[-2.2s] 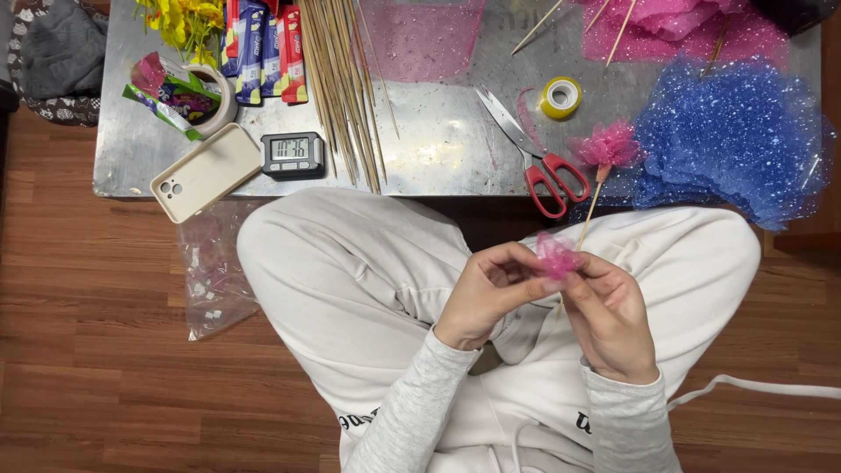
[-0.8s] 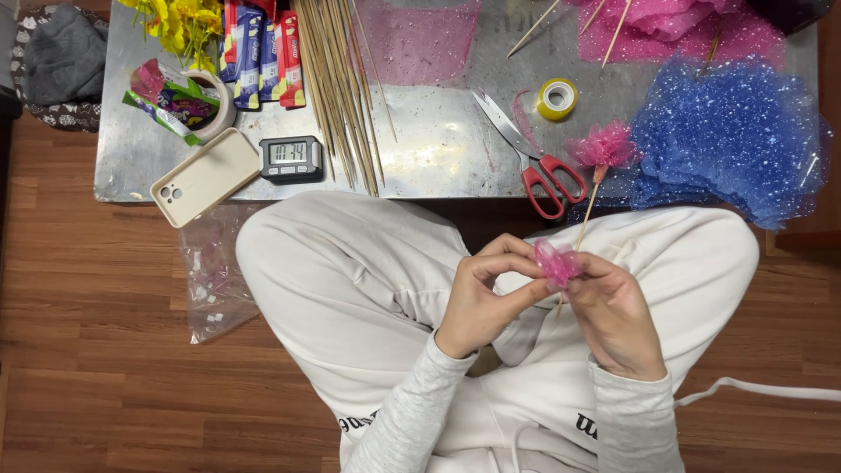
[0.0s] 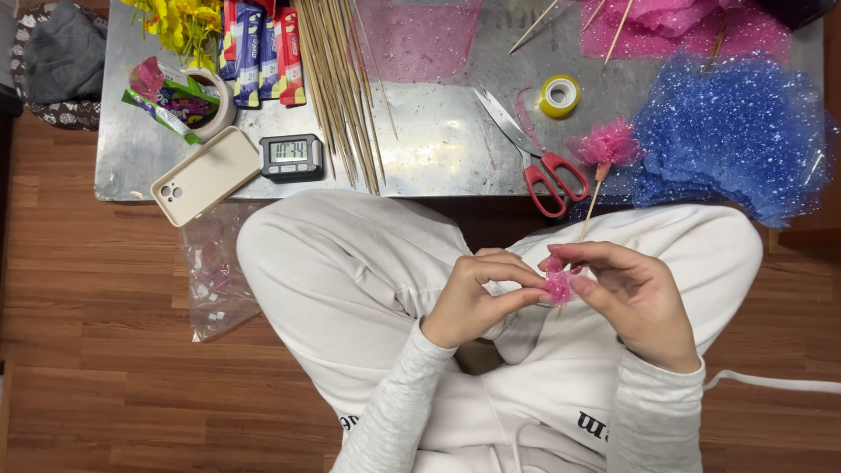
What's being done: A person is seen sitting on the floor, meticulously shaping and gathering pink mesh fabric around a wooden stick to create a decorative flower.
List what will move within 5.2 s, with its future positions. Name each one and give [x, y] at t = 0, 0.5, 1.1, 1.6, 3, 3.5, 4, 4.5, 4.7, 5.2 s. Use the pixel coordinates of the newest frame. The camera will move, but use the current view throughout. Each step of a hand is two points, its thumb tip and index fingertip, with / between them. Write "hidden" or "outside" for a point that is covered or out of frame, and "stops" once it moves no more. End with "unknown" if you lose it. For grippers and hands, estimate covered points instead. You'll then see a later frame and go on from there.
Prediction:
small folded pink mesh piece: [559, 284] [555, 287] [560, 267] [550, 254] [569, 204] [589, 258] [572, 305] [560, 306] [557, 306] [552, 309]
pink mesh flower on a wooden stick: [607, 145] [607, 145] [607, 145] [607, 145] [619, 160] [658, 259] [657, 313] [670, 317] [660, 322] [636, 327]
left hand: [544, 303]/[546, 289] [540, 312]/[543, 300] [541, 287]/[539, 280] [532, 252]/[525, 261] [564, 222]/[563, 214] [592, 258]/[585, 255] [591, 311]/[579, 311] [570, 316]/[565, 305] stops
right hand: [573, 290]/[562, 251] [573, 279]/[557, 262] [593, 243]/[588, 215] [551, 260]/[563, 251] [591, 199]/[605, 195] [593, 260]/[618, 245] [585, 303]/[611, 284] [590, 307]/[612, 287] [587, 312]/[610, 289] [578, 331]/[605, 285]

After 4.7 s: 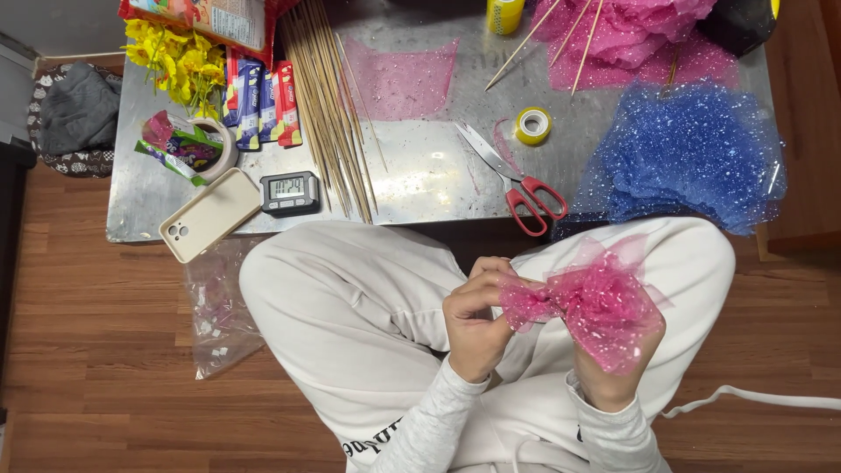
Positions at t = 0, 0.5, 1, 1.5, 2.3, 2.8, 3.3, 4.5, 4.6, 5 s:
small folded pink mesh piece: [526, 304] [521, 306] [519, 302] [518, 290] [513, 270] [514, 263] [529, 260] [531, 285] [528, 287] [490, 238]
pink mesh flower on a wooden stick: [606, 305] [591, 314] [600, 315] [627, 289] [593, 270] [600, 268] [568, 292] [568, 303] [568, 303] [569, 312]
left hand: [539, 312]/[533, 300] [538, 313]/[532, 302] [539, 306]/[528, 305] [535, 295]/[528, 293] [517, 291]/[520, 286] [507, 274]/[509, 264] [527, 278]/[517, 264] [539, 322]/[538, 275] [534, 321]/[535, 273] [476, 266]/[479, 236]
right hand: [553, 307]/[570, 284] [550, 328]/[569, 283] [558, 305]/[576, 281] [563, 273]/[572, 281] [532, 289]/[539, 272] [541, 283]/[543, 275] [529, 304]/[537, 288] [533, 302]/[542, 292] [532, 304]/[541, 293] [536, 329]/[536, 297]

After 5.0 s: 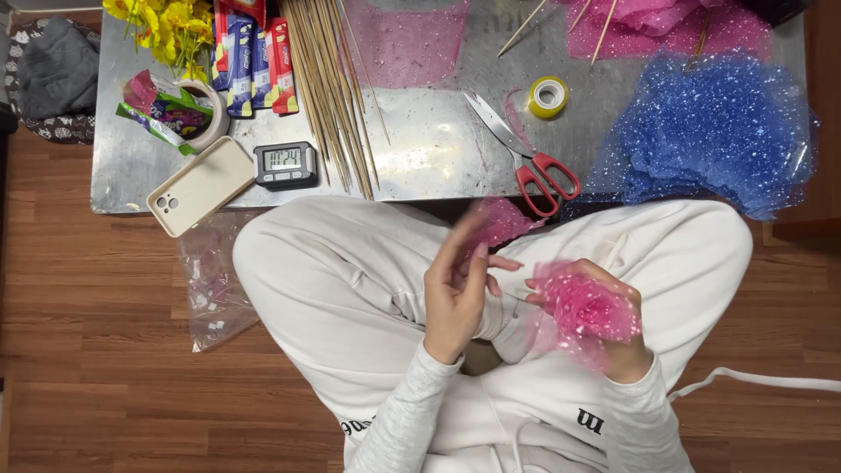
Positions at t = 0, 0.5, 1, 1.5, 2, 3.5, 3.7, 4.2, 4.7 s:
small folded pink mesh piece: [499, 225] [543, 270] [555, 264] [565, 268] [554, 254] [571, 242] [561, 233] [551, 254] [562, 242]
pink mesh flower on a wooden stick: [585, 309] [579, 310] [581, 316] [585, 318] [588, 304] [574, 296] [570, 293] [568, 297] [564, 290]
left hand: [483, 254]/[487, 222] [536, 298]/[539, 286] [530, 286]/[539, 292] [554, 310]/[563, 287] [557, 293]/[550, 281] [555, 271]/[566, 264] [545, 266]/[558, 257] [516, 330]/[544, 265] [557, 322]/[558, 263]
right hand: [546, 323]/[547, 289] [552, 314]/[551, 277] [543, 320]/[543, 292] [556, 331]/[556, 304] [554, 309]/[553, 272] [553, 317]/[539, 283] [552, 323]/[536, 291] [545, 333]/[533, 286] [557, 331]/[543, 292]

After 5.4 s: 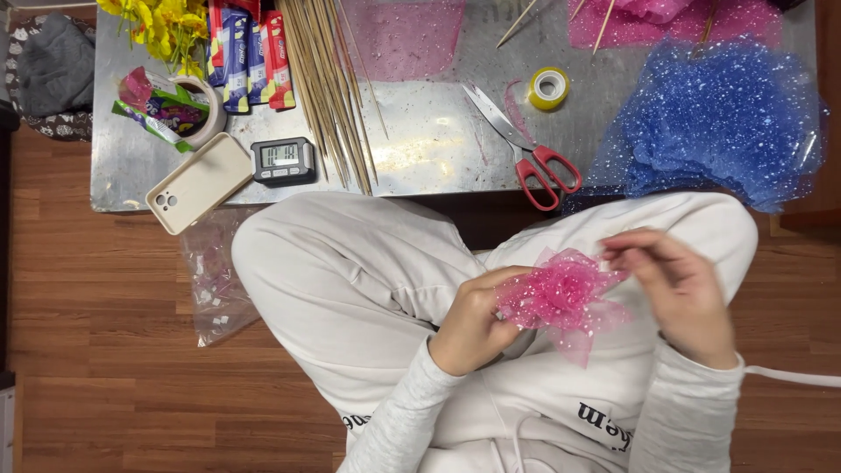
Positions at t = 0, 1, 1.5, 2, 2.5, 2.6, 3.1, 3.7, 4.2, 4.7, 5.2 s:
small folded pink mesh piece: [526, 294] [516, 299] [505, 309] [517, 320] [526, 264] [531, 252] [514, 238] [512, 235] [527, 216] [488, 158] [488, 158]
pink mesh flower on a wooden stick: [565, 292] [557, 309] [550, 315] [562, 325] [556, 259] [563, 257] [555, 265] [556, 271] [600, 239] [586, 219] [552, 224]
left hand: [538, 317]/[551, 288] [536, 326]/[535, 292] [534, 333]/[530, 287] [531, 334]/[535, 307] [535, 292]/[531, 274] [539, 282]/[531, 265] [524, 265]/[512, 254] [529, 271]/[514, 260] [538, 276]/[535, 235] [472, 181]/[451, 154] [527, 241]/[525, 236]
right hand: [622, 273]/[607, 246] [591, 297]/[572, 272] [580, 290]/[561, 258] [587, 297]/[574, 273] [659, 280]/[668, 275] [618, 313]/[614, 296] [573, 313]/[557, 272] [580, 304]/[579, 275] [630, 277]/[644, 235] [625, 241]/[623, 214] [583, 253]/[588, 234]

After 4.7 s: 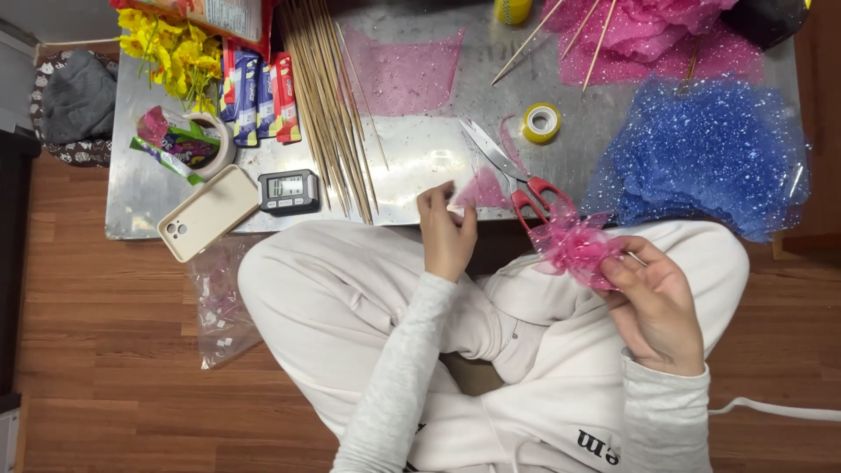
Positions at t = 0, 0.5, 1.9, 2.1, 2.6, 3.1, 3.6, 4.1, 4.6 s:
pink mesh flower on a wooden stick: [576, 247] [543, 251] [551, 251] [553, 253] [565, 260] [560, 265] [550, 268] [551, 280] [547, 291]
left hand: [469, 208]/[448, 182] [518, 268]/[517, 263] [539, 276]/[534, 274] [535, 270]/[540, 271] [530, 276]/[542, 284] [523, 270]/[534, 278] [505, 254]/[519, 270] [522, 247]/[525, 255] [513, 255]/[521, 264]
right hand: [613, 269]/[612, 242] [574, 280]/[578, 261] [561, 283]/[558, 283] [564, 289]/[556, 287] [589, 280]/[582, 284] [565, 300]/[563, 288] [557, 306]/[556, 287] [558, 317]/[571, 279] [579, 267]/[574, 273]

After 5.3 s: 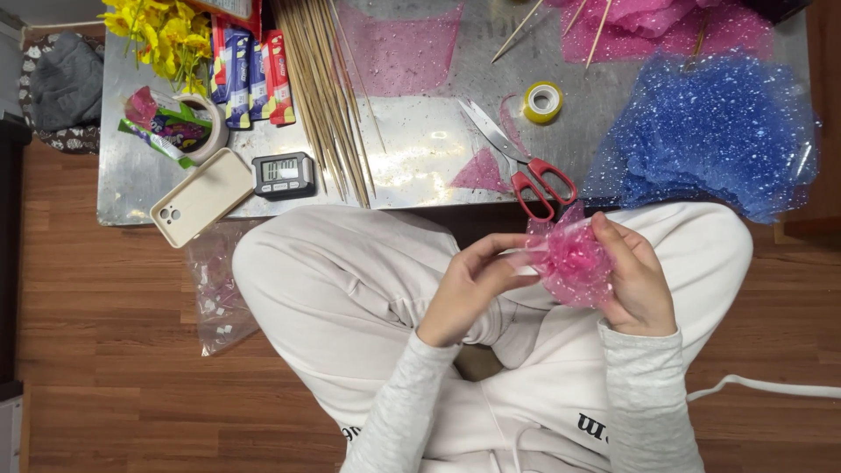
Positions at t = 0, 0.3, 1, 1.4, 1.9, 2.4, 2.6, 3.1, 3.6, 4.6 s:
pink mesh flower on a wooden stick: [573, 256] [569, 250] [569, 250] [570, 249] [577, 258] [586, 242] [575, 232] [553, 225] [552, 228] [550, 231]
left hand: [524, 260]/[532, 235] [549, 281]/[533, 264] [549, 277]/[531, 257] [544, 269]/[530, 265] [551, 271]/[535, 262] [546, 260]/[543, 261] [548, 257]/[546, 256] [539, 249]/[539, 234] [539, 239]/[534, 238] [543, 254]/[536, 245]
right hand: [600, 218]/[585, 238] [607, 215]/[591, 235] [613, 215]/[598, 231] [605, 238]/[596, 234] [604, 277]/[591, 231] [569, 272]/[568, 267] [564, 260]/[556, 272] [556, 258]/[547, 276] [557, 256]/[547, 277] [554, 263]/[538, 267]

